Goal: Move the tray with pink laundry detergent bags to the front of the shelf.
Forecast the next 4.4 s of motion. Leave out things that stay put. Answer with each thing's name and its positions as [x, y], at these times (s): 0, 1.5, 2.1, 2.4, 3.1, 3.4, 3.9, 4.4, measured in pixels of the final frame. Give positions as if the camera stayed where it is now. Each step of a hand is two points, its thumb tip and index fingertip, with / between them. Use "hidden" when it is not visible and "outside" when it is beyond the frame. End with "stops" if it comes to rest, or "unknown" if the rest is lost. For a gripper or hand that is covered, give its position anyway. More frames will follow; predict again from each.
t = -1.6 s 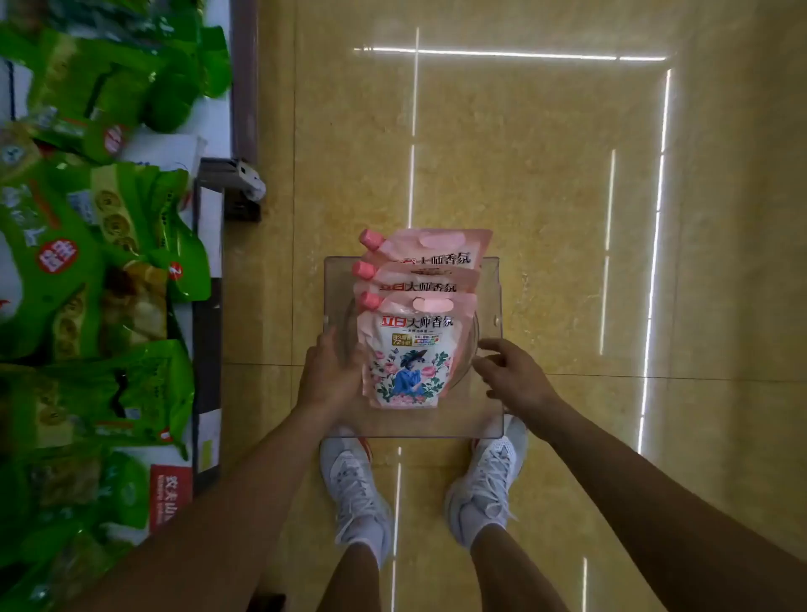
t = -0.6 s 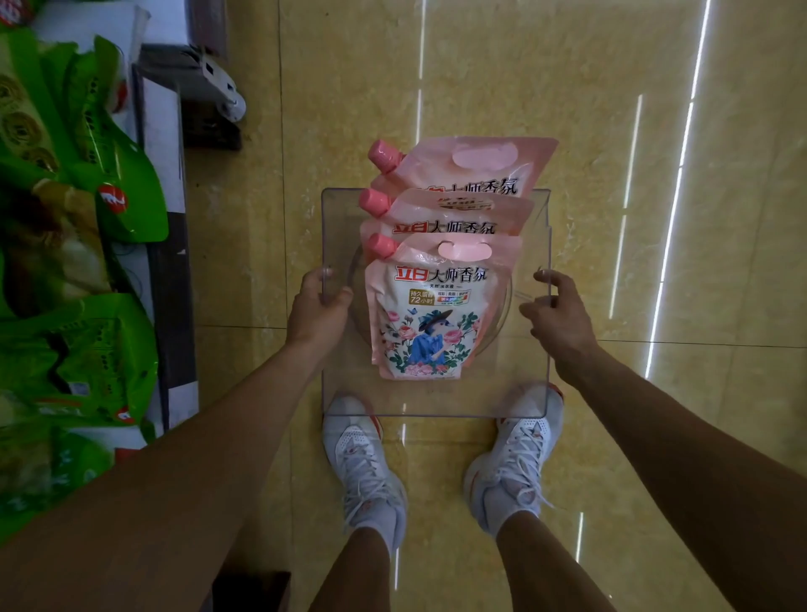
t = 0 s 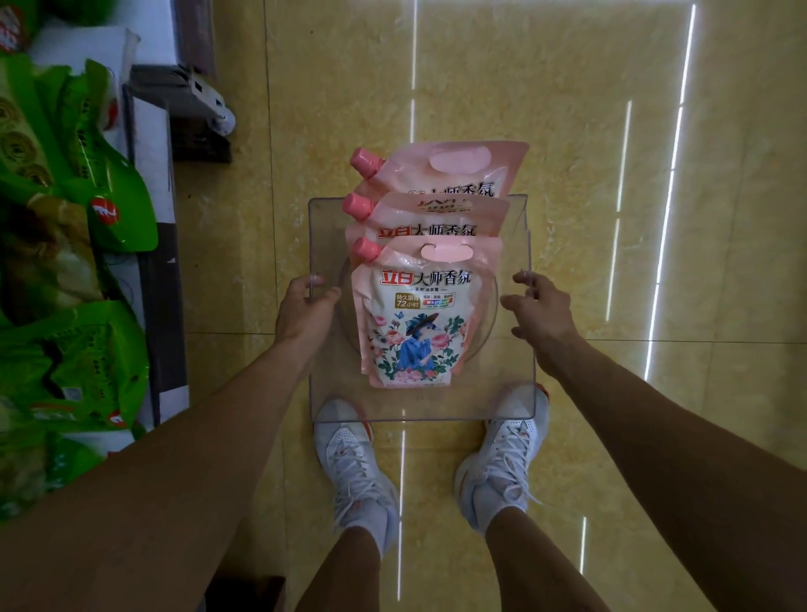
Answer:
clear plastic tray: [421, 309] outside outside outside outside outside outside outside
pink laundry detergent bag: [419, 313] outside outside outside outside outside outside outside
pink laundry detergent bag: [426, 235] outside outside outside outside outside outside outside
pink laundry detergent bag: [438, 185] outside outside outside outside outside outside outside
left hand: [335, 286]/[324, 278] outside outside outside outside outside outside outside
right hand: [504, 298]/[512, 278] outside outside outside outside outside outside outside

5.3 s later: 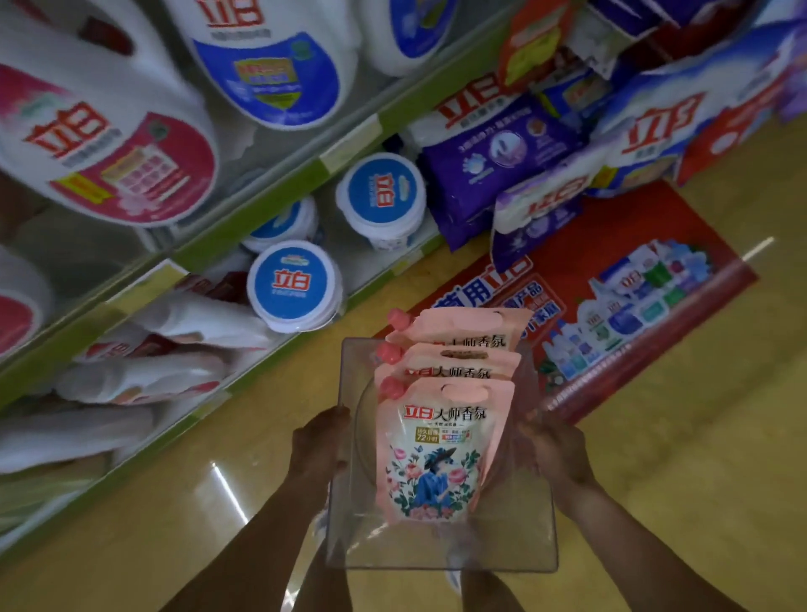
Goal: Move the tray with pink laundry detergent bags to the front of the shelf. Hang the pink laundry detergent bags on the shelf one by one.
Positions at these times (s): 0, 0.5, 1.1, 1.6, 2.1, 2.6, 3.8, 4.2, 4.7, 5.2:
clear plastic tray: [440, 450] [427, 406] [446, 405] [459, 400] [476, 391] stops
pink laundry detergent bag: [438, 450] [425, 405] [447, 403] [456, 398] [473, 389] [474, 387] [472, 386] [477, 389] [478, 393] [504, 391]
pink laundry detergent bag: [446, 375] [466, 355] [485, 370] [493, 369] [511, 359] [512, 359] [518, 353] stops
pink laundry detergent bag: [459, 337] [491, 330] [511, 355] [517, 355] [538, 347] stops
left hand: [346, 411]/[350, 415] [372, 337]/[374, 334] [415, 344]/[416, 347] [428, 339]/[421, 341] [446, 328]/[436, 328] [448, 350]/[444, 327] [445, 395]/[448, 374] [453, 396]/[453, 388] [463, 395]/[462, 383] [489, 401]/[483, 376]
right hand: [521, 421]/[522, 430] [504, 432]/[504, 426] [505, 431]/[504, 429] [507, 432]/[511, 425] [524, 422]/[527, 416] [517, 420]/[533, 414] [456, 413]/[466, 411] [458, 412]/[469, 408] [470, 420]/[475, 408] [502, 420]/[512, 403]

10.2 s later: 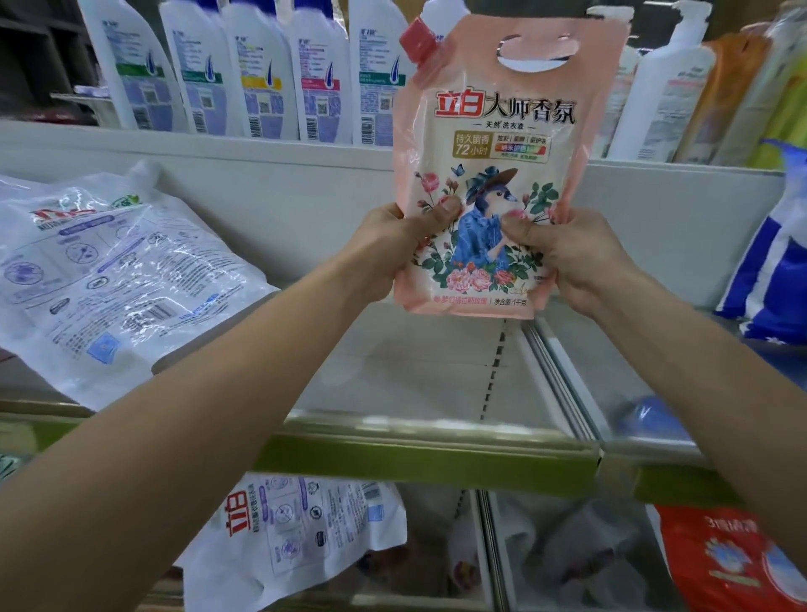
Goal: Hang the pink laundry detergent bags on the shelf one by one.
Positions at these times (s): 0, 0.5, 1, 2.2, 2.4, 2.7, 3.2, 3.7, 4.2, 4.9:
pink laundry detergent bag: [494, 172] [495, 180] [496, 179] [498, 177] [495, 175] [493, 177] [494, 179] [494, 182] [482, 178] [474, 178]
left hand: [460, 209]/[447, 220] [460, 215]/[453, 225] [445, 191]/[452, 223] [412, 175]/[439, 194] [411, 171]/[436, 187] [411, 174]/[436, 200] [406, 205]/[407, 224] [407, 281]/[430, 257] [384, 281]/[408, 256] [386, 241]/[401, 241]
right hand: [499, 227]/[506, 220] [500, 234]/[499, 221] [500, 236]/[498, 219] [568, 201]/[548, 217] [564, 203]/[546, 207] [566, 202]/[543, 219] [559, 215]/[539, 237] [542, 264]/[515, 244] [533, 258]/[507, 236] [533, 251]/[516, 245]

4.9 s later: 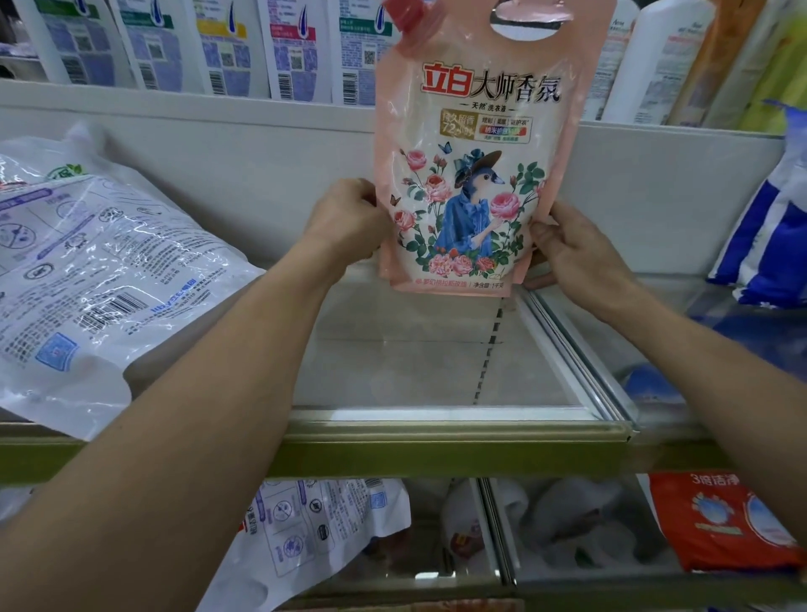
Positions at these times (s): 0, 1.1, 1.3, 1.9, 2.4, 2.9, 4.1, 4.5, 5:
pink laundry detergent bag: [477, 143] [476, 144] [479, 141] [480, 141] [477, 140] [475, 145] [462, 154] stops
left hand: [383, 216]/[396, 216] [393, 74]/[412, 100] [402, 62]/[413, 86] [400, 70]/[407, 76] [407, 35]/[419, 67] [407, 67]/[415, 90] [489, 241]/[469, 234] [724, 335]/[708, 307] outside
right hand: [538, 223]/[519, 217] [559, 158]/[538, 167] [570, 114]/[546, 125] [573, 122]/[536, 117] [576, 83]/[531, 88] [566, 98]/[534, 110] [547, 270]/[558, 249] [743, 351]/[718, 317] outside

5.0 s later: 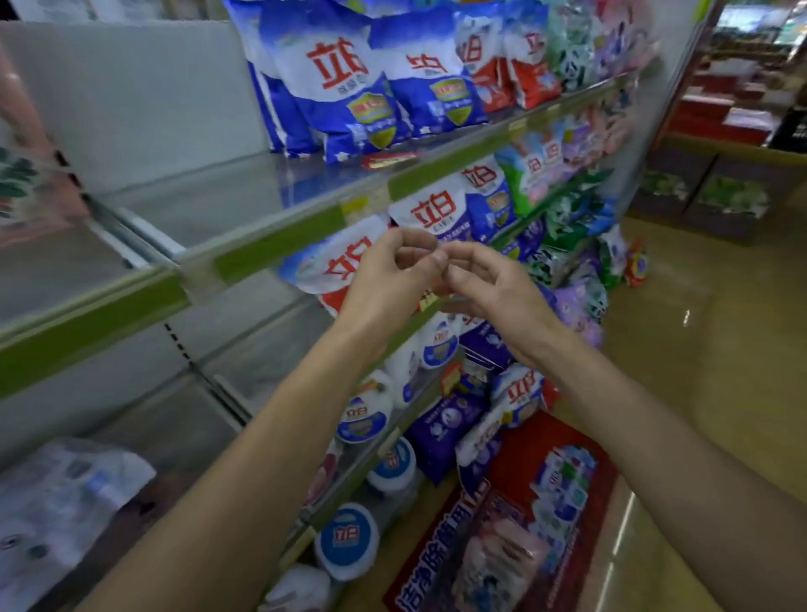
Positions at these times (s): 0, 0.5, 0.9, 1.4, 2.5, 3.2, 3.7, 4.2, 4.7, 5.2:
left hand: [438, 254]/[437, 244] [516, 390]/[512, 372] [509, 465]/[504, 445] [492, 537]/[492, 520] [484, 574]/[473, 550] [481, 591]/[471, 570] [479, 597]/[471, 569] [476, 599]/[478, 582] [480, 598]/[473, 590] [483, 598]/[479, 592]
right hand: [448, 269]/[434, 255] [519, 397]/[510, 378] [516, 469]/[511, 456] [503, 540]/[501, 529] [482, 570]/[486, 562] [501, 611]/[504, 608] [486, 608]/[505, 607] outside/[491, 601] [483, 611]/[487, 609] outside/[484, 609]

